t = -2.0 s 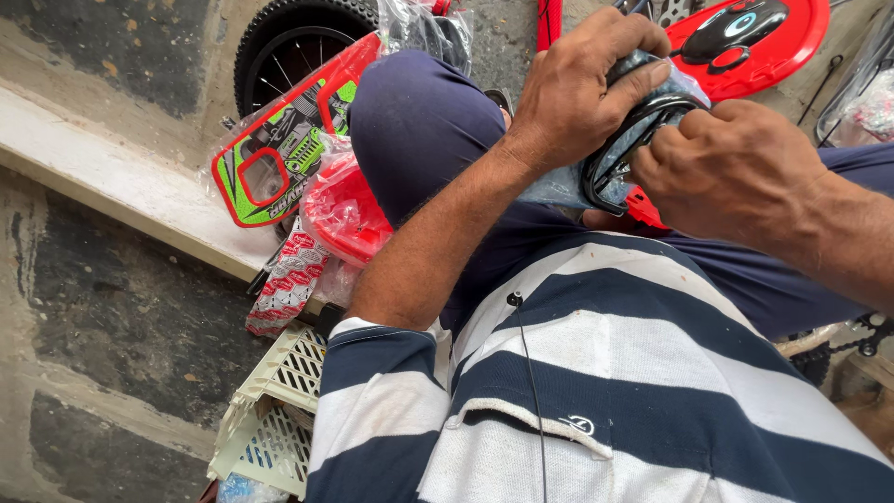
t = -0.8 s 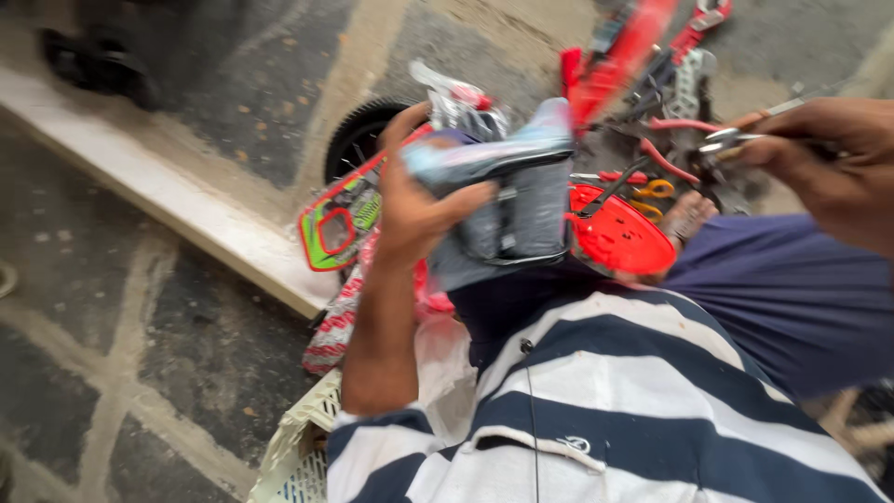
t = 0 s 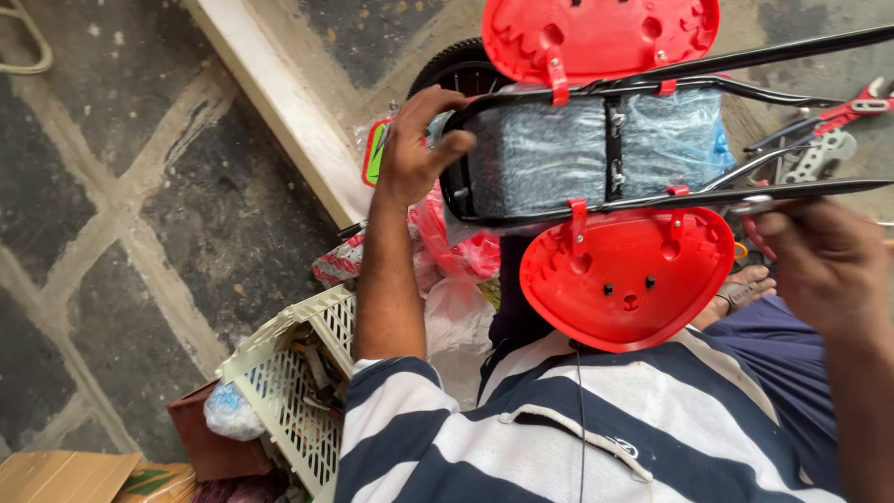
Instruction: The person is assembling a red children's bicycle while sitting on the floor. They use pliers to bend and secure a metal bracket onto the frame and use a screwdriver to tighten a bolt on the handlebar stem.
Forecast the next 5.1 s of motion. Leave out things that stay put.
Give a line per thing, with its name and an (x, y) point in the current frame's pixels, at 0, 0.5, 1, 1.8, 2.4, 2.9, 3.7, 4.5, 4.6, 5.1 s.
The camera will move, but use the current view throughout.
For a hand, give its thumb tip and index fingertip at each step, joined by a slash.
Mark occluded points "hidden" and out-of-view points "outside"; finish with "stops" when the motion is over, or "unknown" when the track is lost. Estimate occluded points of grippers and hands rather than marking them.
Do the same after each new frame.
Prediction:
black bicycle carrier rack with wrapped seat and red side guards: (594, 147) (609, 141) (622, 136) (627, 140) (631, 139) (631, 142) stops
small silver wrench: (756, 205) (624, 229) (589, 248) (666, 171) (675, 185) (681, 188) (670, 176) (671, 190) stops
right hand: (764, 223)/(757, 222) (628, 239)/(634, 227) (624, 262)/(615, 246) (710, 170)/(695, 152) (715, 187)/(728, 184) (704, 196)/(712, 187) (722, 176)/(696, 150) (697, 200)/(737, 179) (680, 185)/(733, 180) (675, 189)/(691, 196)

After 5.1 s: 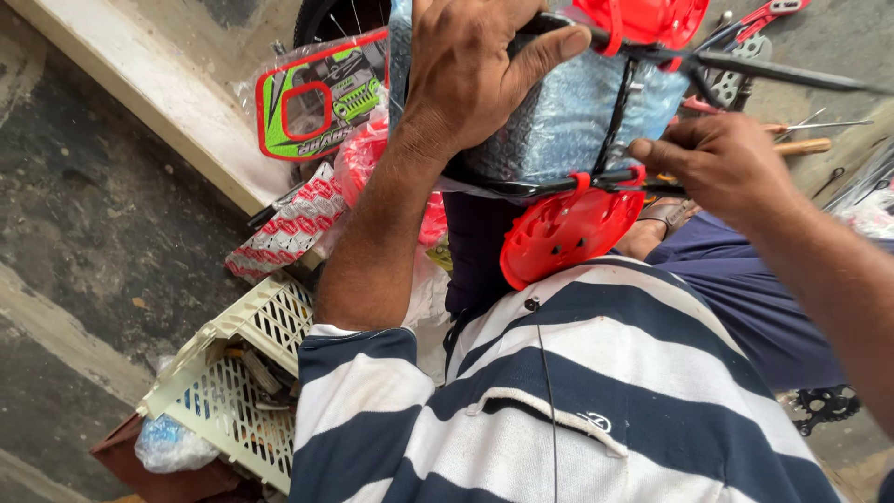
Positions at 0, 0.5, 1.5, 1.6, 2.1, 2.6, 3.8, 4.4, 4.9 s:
black bicycle carrier rack with wrapped seat and red side guards: (594, 115) (594, 119) (601, 115) (595, 126) (568, 155) (546, 153) (548, 156) (551, 147) (555, 156)
small silver wrench: (624, 151) (633, 150) (628, 150) (638, 141) (617, 256) (611, 135) (621, 147) (615, 140) (617, 127)
left hand: (578, 51)/(544, 26) (577, 53)/(534, 35) (584, 38)/(527, 24) (570, 57)/(513, 41) (510, 66)/(473, 24) (522, 76)/(477, 39) (521, 82)/(476, 45) (521, 68)/(475, 35) (519, 79)/(476, 48)
right hand: (630, 148)/(643, 151) (659, 154)/(697, 130) (634, 147)/(687, 137) (653, 153)/(709, 141) (662, 271)/(659, 263) (635, 142)/(647, 146) (657, 167)/(645, 163) (643, 166)/(650, 167) (681, 115)/(680, 108)

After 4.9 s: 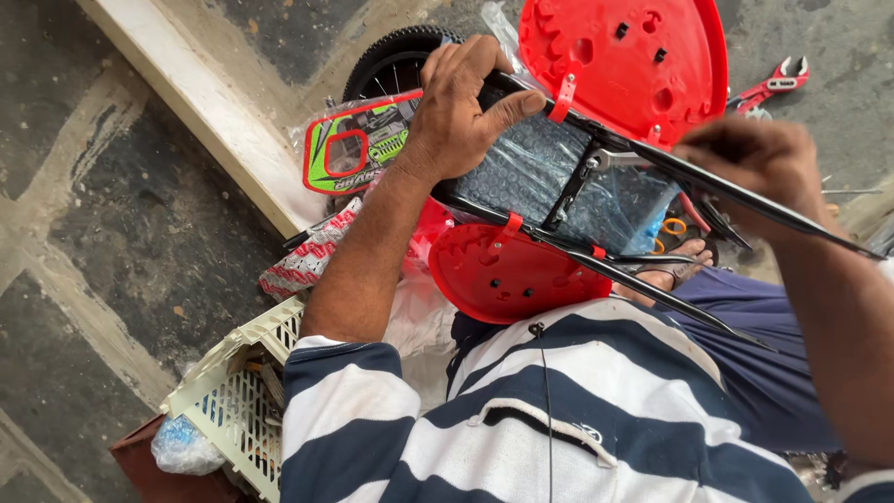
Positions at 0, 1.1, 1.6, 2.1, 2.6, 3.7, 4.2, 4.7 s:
black bicycle carrier rack with wrapped seat and red side guards: (566, 179) (563, 175) (567, 174) (577, 166) (698, 63) (727, 114) (778, 145) (707, 108)
left hand: (536, 111)/(501, 87) (536, 108)/(503, 85) (540, 97)/(499, 74) (556, 96)/(541, 58) (708, 16)/outside (601, 80)/(599, 86) (751, 154)/(765, 133) (753, 110)/(742, 91)
right hand: (681, 150)/(682, 145) (667, 138)/(681, 136) (668, 167)/(674, 166) (723, 187)/(728, 175) (837, 110)/(764, 93) (843, 147)/(853, 129) (789, 155)/(799, 125) outside

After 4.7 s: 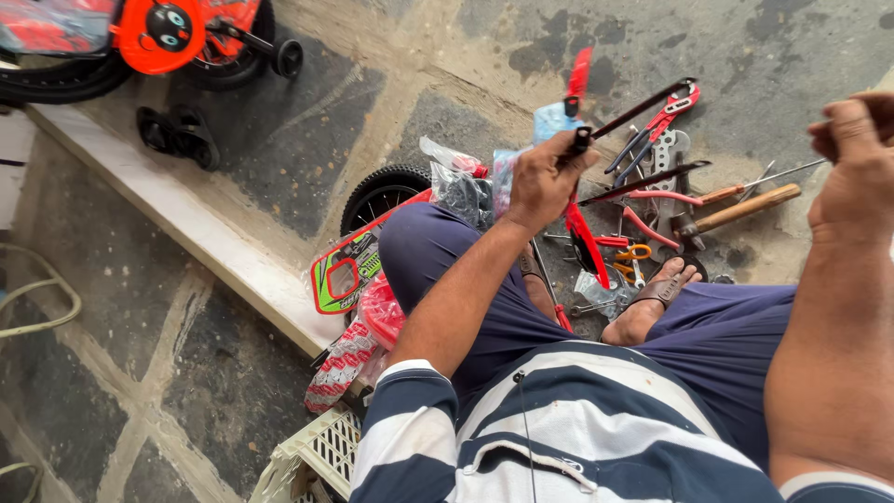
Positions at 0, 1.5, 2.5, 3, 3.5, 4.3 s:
black bicycle carrier rack with wrapped seat and red side guards: (566, 168) (550, 206) (591, 200) (587, 218) (581, 213) (580, 209)
pliers with pink-red handles: (650, 210) (784, 219) (753, 271) (722, 252) (695, 241) (686, 257)
left hand: (597, 159)/(588, 146) (619, 206)/(598, 152) (661, 232)/(685, 196) (668, 213)/(671, 171) (665, 207)/(672, 172) (646, 194)/(643, 163)
right hand: (843, 121)/(849, 122) (807, 234)/(805, 229) (774, 328)/(778, 275) (709, 308)/(738, 276) (682, 285)/(708, 249) (693, 258)/(710, 251)

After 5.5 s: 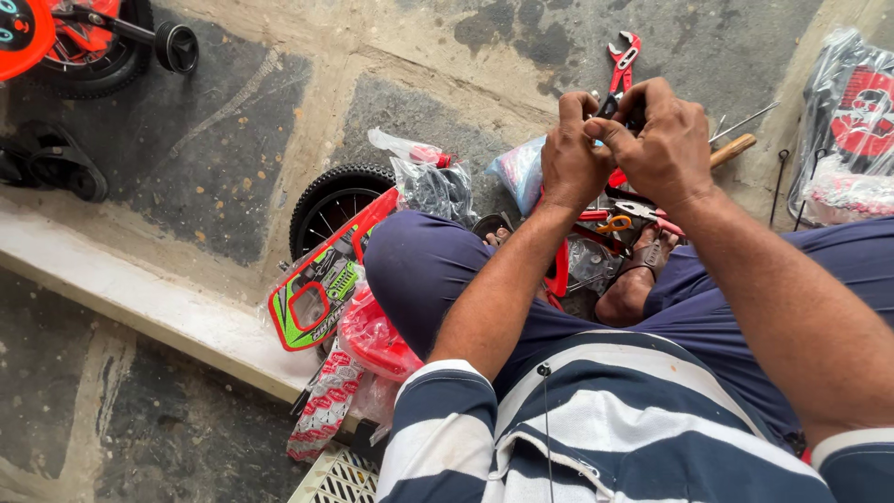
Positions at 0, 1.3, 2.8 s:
black bicycle carrier rack with wrapped seat and red side guards: (566, 179) (584, 170) (581, 168)
left hand: (609, 129)/(586, 103) (591, 125)/(601, 128) (693, 154)/(625, 118)
right hand: (587, 124)/(627, 111) (584, 128)/(604, 111) (621, 211)/(616, 178)

